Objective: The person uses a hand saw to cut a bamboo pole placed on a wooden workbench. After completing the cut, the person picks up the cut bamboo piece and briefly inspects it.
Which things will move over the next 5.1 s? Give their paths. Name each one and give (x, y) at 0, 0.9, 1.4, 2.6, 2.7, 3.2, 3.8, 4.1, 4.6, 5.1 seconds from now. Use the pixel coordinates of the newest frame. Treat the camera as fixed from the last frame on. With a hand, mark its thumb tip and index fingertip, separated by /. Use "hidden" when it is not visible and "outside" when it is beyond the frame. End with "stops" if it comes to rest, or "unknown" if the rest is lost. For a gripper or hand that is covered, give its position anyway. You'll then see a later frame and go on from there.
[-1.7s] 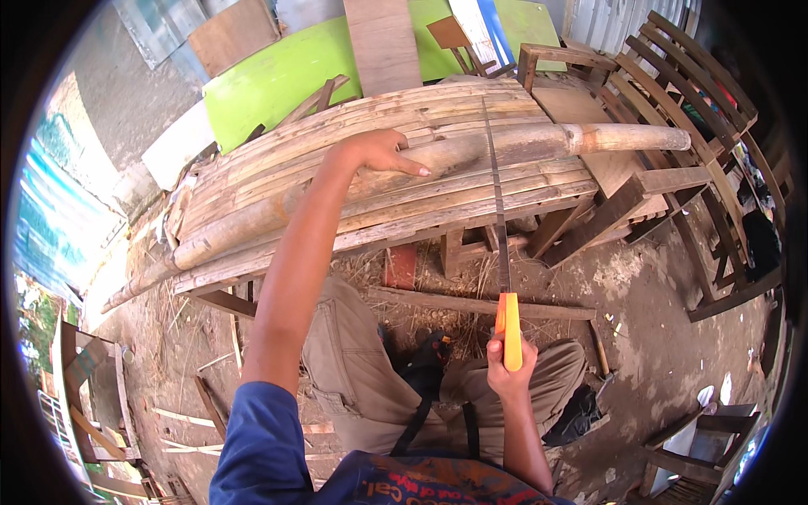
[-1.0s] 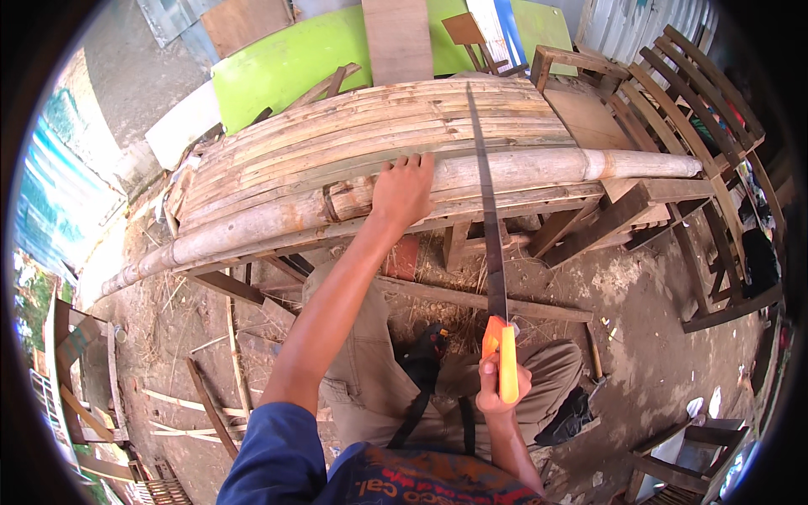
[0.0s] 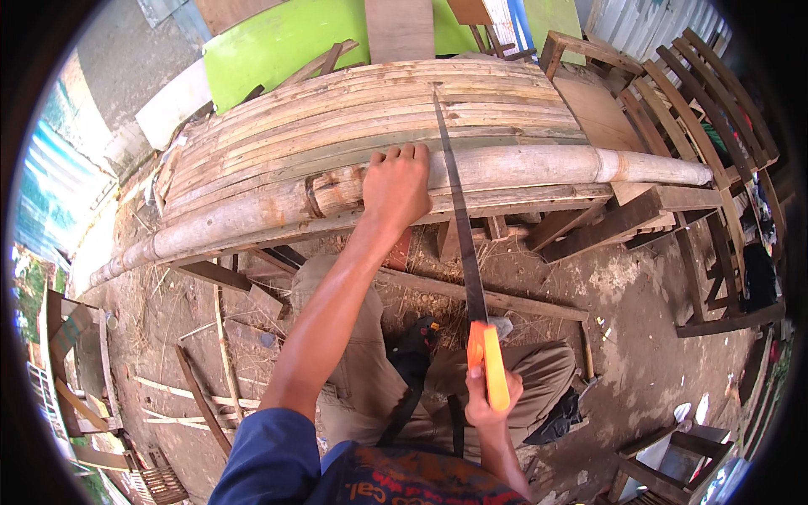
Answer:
hand saw with yellow-orange handle: (468, 256) (465, 270) (465, 248) (468, 267) (455, 170) (456, 170) (454, 182) (467, 245) (466, 248) (488, 283)
right hand: (470, 365)/(473, 367) (466, 383)/(467, 381) (466, 360)/(470, 357) (470, 381)/(475, 380) (457, 272)/(461, 280) (459, 267)/(460, 283) (457, 279)/(462, 299) (468, 349)/(470, 355) (470, 357)/(471, 353) (491, 395)/(495, 394)

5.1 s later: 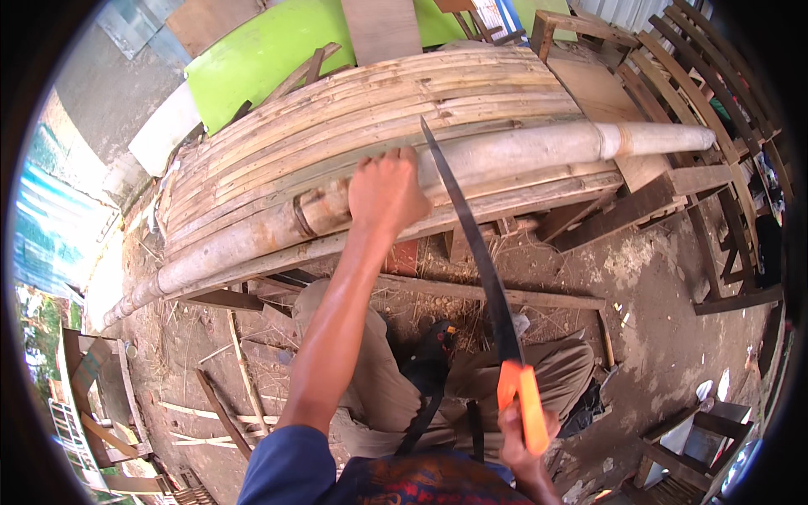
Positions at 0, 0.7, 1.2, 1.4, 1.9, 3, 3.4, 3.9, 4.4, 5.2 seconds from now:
hand saw with yellow-orange handle: (494, 293) (492, 242) (475, 248) (477, 247) (473, 253) (468, 246) (483, 303) (475, 289) (485, 303) (427, 144)
long bamboo pole: (422, 172) (415, 155) (415, 165) (412, 163) (417, 173) (422, 182) (421, 174) (420, 169) (422, 177) (414, 176)
left hand: (404, 185)/(398, 161) (402, 179)/(396, 153) (411, 199)/(395, 175) (413, 196)/(397, 165) (423, 196)/(404, 161) (416, 189)/(409, 170) (413, 186)/(407, 164) (415, 193)/(402, 166) (422, 190)/(408, 167) (416, 177)/(408, 164)
right hand: (504, 408)/(508, 406) (504, 383)/(525, 335) (467, 373)/(480, 368) (471, 368)/(485, 366) (478, 370)/(484, 368) (477, 353)/(481, 352) (484, 410)/(487, 399) (482, 398)/(485, 391) (492, 402)/(493, 394) (437, 203)/(447, 223)

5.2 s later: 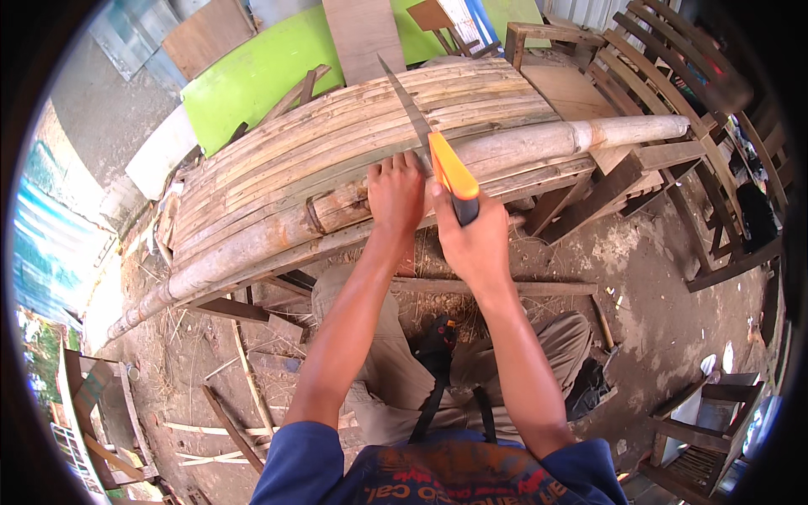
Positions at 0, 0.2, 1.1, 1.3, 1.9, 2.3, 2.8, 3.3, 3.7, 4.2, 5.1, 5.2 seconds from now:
hand saw with yellow-orange handle: (429, 141) (452, 179) (483, 213) (481, 206) (449, 206) (451, 212) (471, 238) (474, 257) (474, 250) (469, 244) (451, 181) (462, 232)
long bamboo pole: (417, 175) (419, 174) (412, 150) (414, 151) (417, 158) (417, 160) (415, 161) (414, 159) (414, 161) (419, 158) (421, 164) (413, 159)
left hand: (418, 177)/(410, 165) (417, 184)/(411, 168) (418, 180)/(400, 153) (418, 179)/(401, 151) (424, 184)/(400, 155) (429, 185)/(402, 153) (431, 184)/(406, 154) (427, 185)/(401, 156) stops
right hand: (441, 188)/(449, 206) (464, 266)/(466, 262) (488, 306)/(485, 317) (482, 298)/(482, 311) (464, 299)/(469, 317) (465, 307)/(472, 321) (484, 333)/(490, 345) (488, 350)/(491, 355) (490, 348)/(494, 356) (485, 339)/(485, 343) (461, 266)/(468, 288) (480, 326)/(482, 337)

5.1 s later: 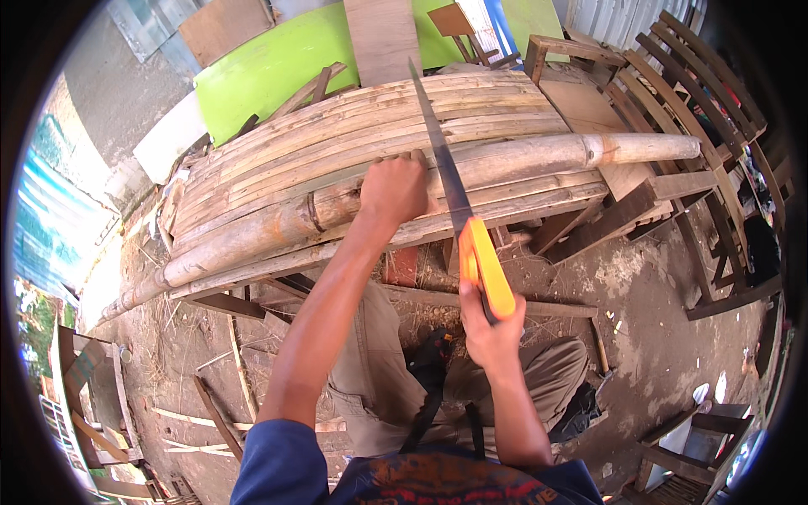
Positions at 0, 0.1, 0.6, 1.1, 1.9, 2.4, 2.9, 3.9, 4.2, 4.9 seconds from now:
hand saw with yellow-orange handle: (457, 199) (465, 254) (477, 251) (463, 239) (456, 194) (460, 219) (455, 228) (462, 233) (459, 241) (450, 191)
long bamboo pole: (427, 177) (419, 171) (424, 164) (417, 166) (427, 176) (422, 160) (418, 157) (421, 166) (421, 157) (419, 167)
left hand: (420, 196)/(405, 172) (424, 195)/(404, 172) (423, 190)/(403, 160) (420, 191)/(402, 163) (418, 185)/(411, 169) (421, 187)/(405, 161) (422, 186)/(406, 154) (428, 194)/(403, 166) stops
right hand: (461, 289)/(466, 311) (475, 351)/(477, 362) (487, 350)/(492, 369) (474, 333)/(479, 353) (460, 279)/(464, 299) (465, 314)/(468, 328) (464, 322)/(467, 331) (473, 327)/(475, 341) (469, 333)/(470, 336) (458, 288)/(462, 306)

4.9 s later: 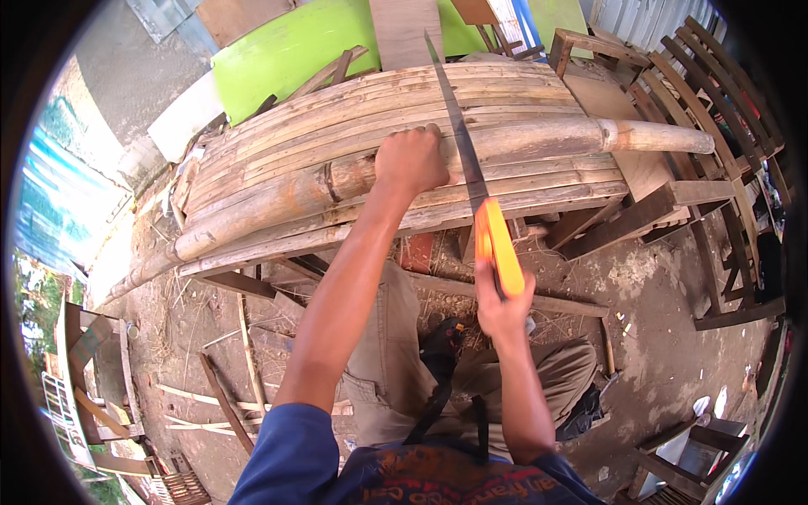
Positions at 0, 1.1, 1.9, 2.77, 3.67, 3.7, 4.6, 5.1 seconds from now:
hand saw with yellow-orange handle: (473, 177) (467, 151) (498, 199) (471, 203) (479, 190) (480, 180) (480, 221) (474, 223)
long bamboo pole: (442, 151) (441, 151) (440, 143) (439, 132) (440, 147) (441, 144) stops
left hand: (449, 176)/(424, 146) (448, 172)/(425, 142) (442, 170)/(423, 139) (430, 157)/(417, 130) stops
right hand: (477, 276)/(479, 295) (476, 218)/(482, 248) (478, 290)/(481, 299) (472, 296)/(475, 306) (487, 262)/(486, 290) (486, 251)/(486, 280) (484, 315)/(484, 321) (476, 315)/(476, 320)

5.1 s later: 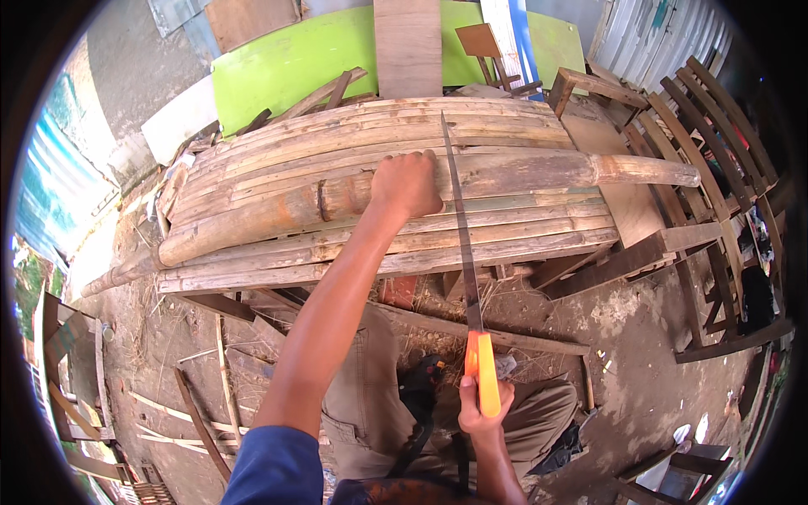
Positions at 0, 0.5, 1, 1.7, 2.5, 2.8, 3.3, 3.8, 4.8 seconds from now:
hand saw with yellow-orange handle: (468, 271) (462, 266) (465, 262) (453, 197) (454, 239) (461, 250) (461, 286) (463, 304) (448, 282)
long bamboo pole: (436, 181) (433, 176) (435, 175) (427, 175) (418, 190) (422, 191) (420, 190) (419, 209) (423, 198)
left hand: (432, 201)/(419, 171) (432, 203)/(417, 177) (428, 203)/(413, 174) (427, 203)/(411, 179) (415, 205)/(408, 179) (417, 207)/(412, 182) (410, 205)/(408, 181) (411, 212)/(406, 188) (420, 171)/(404, 193)
right hand: (464, 364)/(464, 368) (456, 357)/(458, 362) (460, 349)/(460, 353) (453, 281)/(458, 300) (453, 323)/(454, 332) (459, 336)/(459, 345) (458, 369)/(455, 367) (465, 394)/(467, 400) (442, 366)/(445, 372)

